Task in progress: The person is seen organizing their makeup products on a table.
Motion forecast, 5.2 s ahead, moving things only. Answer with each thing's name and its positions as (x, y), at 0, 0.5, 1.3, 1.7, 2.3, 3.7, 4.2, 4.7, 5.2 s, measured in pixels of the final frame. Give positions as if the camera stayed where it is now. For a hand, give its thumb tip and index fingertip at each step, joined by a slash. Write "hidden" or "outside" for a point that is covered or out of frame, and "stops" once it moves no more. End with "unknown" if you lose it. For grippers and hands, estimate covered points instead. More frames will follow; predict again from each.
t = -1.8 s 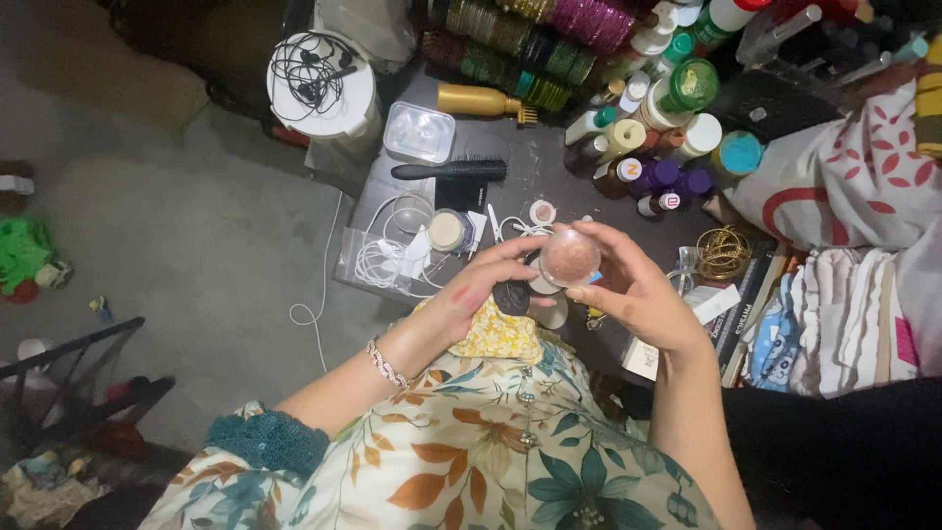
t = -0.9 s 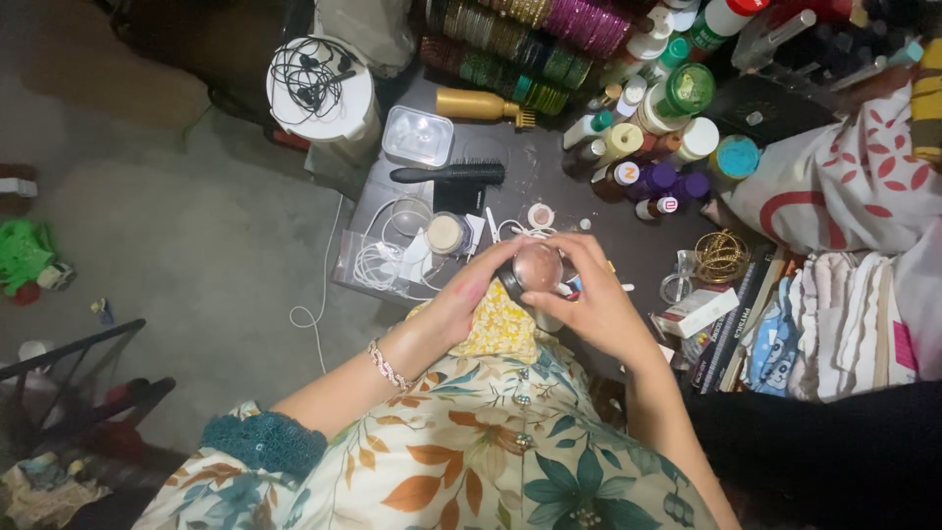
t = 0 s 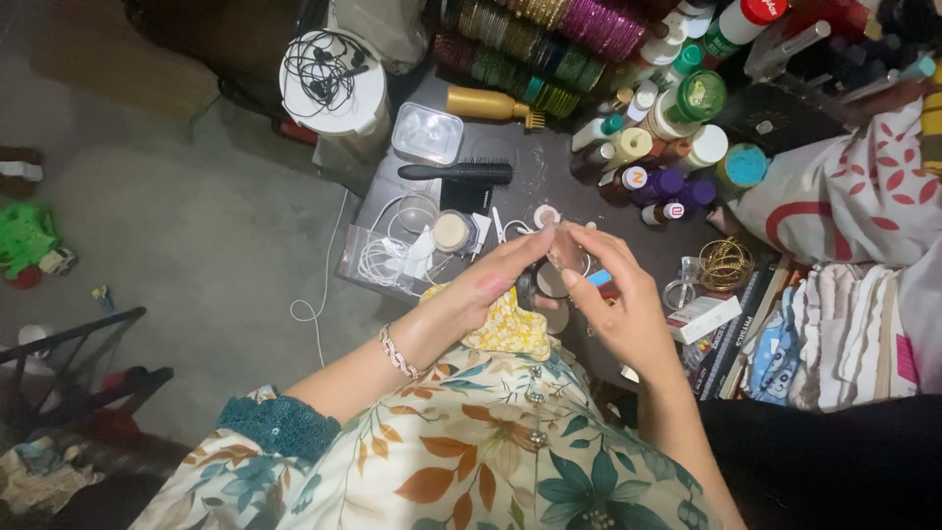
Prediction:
clear round compact of peach blush: (565, 250) (561, 242) (609, 240) (597, 245) (590, 248) (567, 242) (563, 239) (557, 201) (613, 173)
black round eyeshadow pot: (527, 287) hidden hidden (535, 291) (541, 292) (526, 283) (525, 281) (528, 255) hidden
small black pot of beige powder: (551, 278) (535, 249) (538, 220) (569, 273) (571, 277) hidden hidden hidden (588, 187)
yellow floral cloth: (505, 327) (506, 327) (508, 310) (463, 260) stops
left hand: (542, 231)/(570, 243) (565, 259)/(568, 227) (548, 211)/(552, 186) (570, 216)/(601, 259) (578, 229)/(600, 258) (540, 240)/(594, 232) (535, 246)/(595, 227) (541, 198)/(581, 179) (627, 208)/(618, 156)
right hand: (567, 279)/(572, 232) (582, 281)/(579, 246) (605, 273)/(624, 213) (597, 281)/(607, 228) (596, 279)/(597, 244) (634, 279)/(601, 239) (617, 276)/(580, 240) (654, 309)/(637, 240) (614, 300)/(584, 250)

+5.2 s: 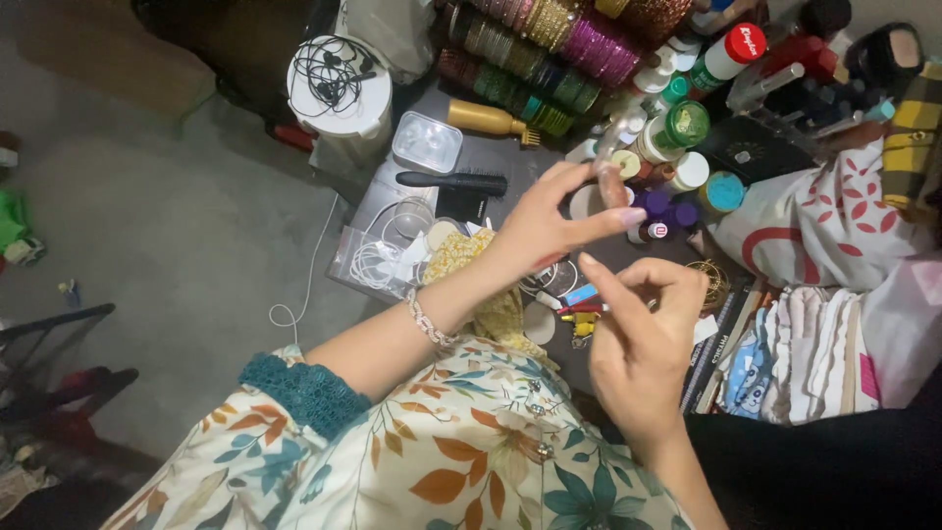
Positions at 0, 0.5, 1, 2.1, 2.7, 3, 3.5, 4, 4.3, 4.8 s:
clear round compact of peach blush: (612, 191) (638, 199) (639, 198) (648, 238) (638, 234) (619, 203) (614, 204) stops
small black pot of beige powder: (587, 203) (609, 208) (610, 207) (613, 242) (605, 237) (594, 215) stops
left hand: (625, 225)/(617, 176) (653, 242)/(633, 166) (655, 242)/(634, 163) (648, 291)/(665, 207) (639, 286)/(651, 204) (632, 245)/(624, 180) (631, 242)/(615, 182) (633, 242)/(616, 178) stops
right hand: (610, 312)/(586, 262) (581, 325)/(551, 279) (601, 311)/(586, 257) (686, 289)/(665, 246) (682, 307)/(683, 257) (632, 324)/(627, 264) (561, 323)/(539, 277) (567, 315)/(548, 269) stops

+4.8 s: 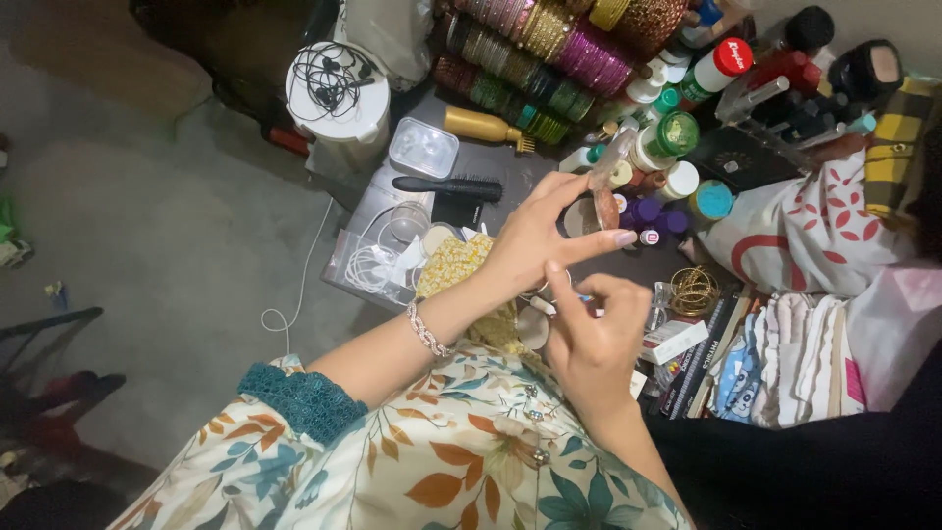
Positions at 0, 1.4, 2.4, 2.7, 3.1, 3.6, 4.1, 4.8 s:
clear round compact of peach blush: (605, 209) (617, 294) (596, 282) (663, 271) (589, 258) (579, 264) (580, 253) (553, 239)
black round eyeshadow pot: hidden hidden (538, 307) (543, 287) (550, 279) (543, 274) (568, 270) (604, 258)
small black pot of beige powder: (581, 218) (585, 286) (584, 278) (584, 276) hidden hidden hidden (568, 250)
left hand: (620, 244)/(604, 183) (606, 316)/(631, 276) (588, 270)/(618, 275) (573, 214)/(617, 255) (580, 217)/(605, 250) (566, 200)/(602, 235) (567, 204)/(590, 233) (560, 207)/(575, 219)
right hand: (556, 315)/(544, 269) (665, 299)/(661, 257) (596, 303)/(621, 262) (656, 284)/(678, 255) (575, 292)/(592, 248) (562, 293)/(578, 250) (586, 274)/(594, 262) (626, 268)/(625, 260)

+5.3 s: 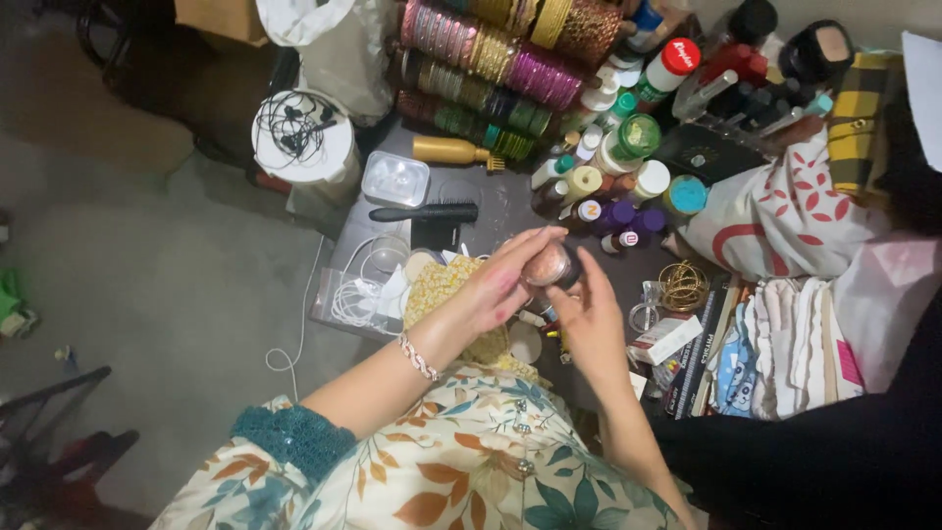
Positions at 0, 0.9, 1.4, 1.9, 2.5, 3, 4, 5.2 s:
clear round compact of peach blush: (546, 265) (589, 264) (608, 262) (609, 268) (590, 274) stops
black round eyeshadow pot: (567, 266) (573, 258) (591, 253) (593, 257) (579, 269) (576, 274) (571, 284) (571, 284)
small black pot of beige powder: hidden hidden hidden hidden hidden (577, 287) (563, 257) (563, 257)
clear plastic jar: (674, 208) (674, 208) (674, 208) (674, 208) (674, 208) (674, 208) (677, 207) (524, 277)
teal jar lid with yellow rim: (687, 194) (687, 194) (687, 194) (687, 194) (687, 194) (687, 194) (684, 195) (559, 288)
left hand: (538, 232)/(560, 232) (578, 230)/(585, 229) (581, 225)/(590, 226) (590, 237)/(591, 232) (577, 249)/(576, 231) (527, 233)/(538, 221) (517, 210)/(528, 207) (510, 232)/(513, 238)
right hand: (552, 294)/(579, 253) (567, 284)/(608, 238) (584, 276)/(615, 228) (581, 278)/(614, 234) (567, 283)/(593, 256) (561, 299)/(585, 271) (671, 210)/(703, 175) (540, 298)/(560, 268)

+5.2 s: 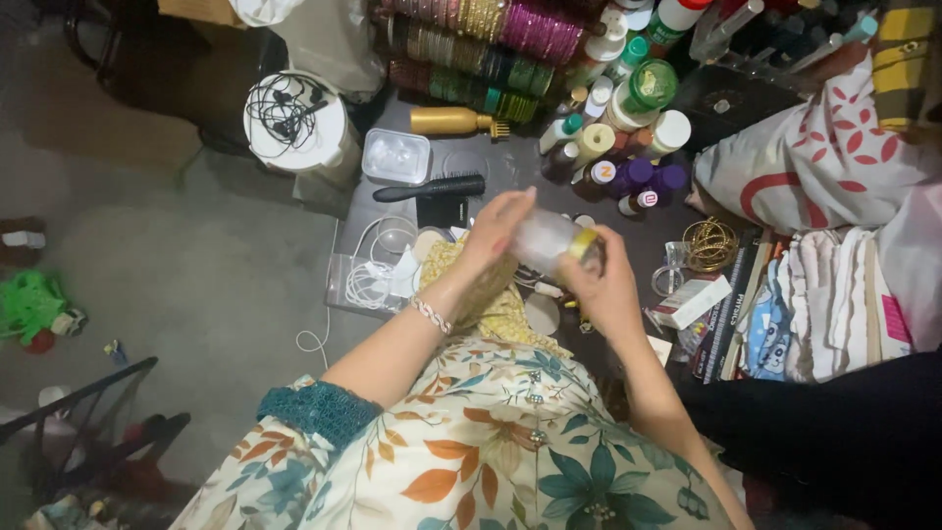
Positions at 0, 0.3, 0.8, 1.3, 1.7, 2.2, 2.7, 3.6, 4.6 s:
clear round compact of peach blush: (611, 237) (611, 237) (611, 237) (611, 237) (611, 229) (600, 234) (536, 239) (534, 245) (507, 247)
clear plastic jar: (548, 241) (526, 249) (550, 247) (527, 218) (506, 229) (492, 233) (512, 234) (519, 239) (510, 242)
teal jar lid with yellow rim: (584, 250) (551, 270) (579, 281) (619, 273) (622, 277) (625, 283) (630, 291) stops
left hand: (530, 196)/(534, 202) (513, 203)/(534, 215) (556, 234)/(537, 205) (498, 199)/(506, 210) (479, 210)/(488, 228) (463, 213)/(482, 236) (485, 213)/(505, 242) (488, 214)/(511, 238) (486, 212)/(516, 226)
right hand: (564, 261)/(584, 230) (556, 305)/(528, 278) (568, 280)/(590, 256) (603, 284)/(632, 247) (610, 239)/(635, 219) (594, 240)/(611, 229) (529, 259)/(551, 213) (525, 263)/(550, 221) (581, 245)/(591, 226)

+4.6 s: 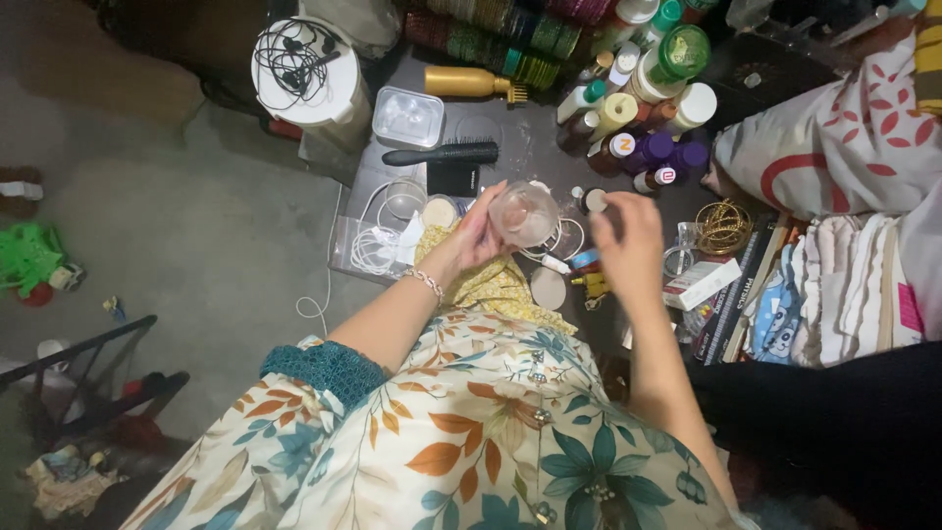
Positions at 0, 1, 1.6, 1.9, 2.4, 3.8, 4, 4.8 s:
black round eyeshadow pot: hidden (584, 204) (520, 210) (507, 214) (499, 210) hidden hidden hidden
small black pot of beige powder: (596, 199) (596, 199) (596, 199) (596, 199) (587, 215) (486, 192) (486, 194) (518, 199)
clear plastic jar: (523, 215) (514, 208) (517, 210) (513, 211) (504, 204) (483, 190) (481, 195) (514, 199)
white charger with cable: (541, 229) (541, 229) (541, 229) (541, 229) (541, 229) (541, 229) (541, 229) (566, 213)
left hand: (500, 182)/(529, 198) (484, 182)/(508, 204) (493, 185)/(519, 205) (488, 183)/(514, 207) (475, 180)/(497, 202) (457, 175)/(488, 192) (455, 179)/(487, 195) (487, 178)/(513, 200)
right hand: (597, 220)/(610, 201) (577, 217)/(600, 188) (527, 235)/(545, 183) (603, 199)/(614, 177) (583, 233)/(588, 200) (544, 207)/(533, 178) (540, 224)/(522, 202) (612, 221)/(620, 203)

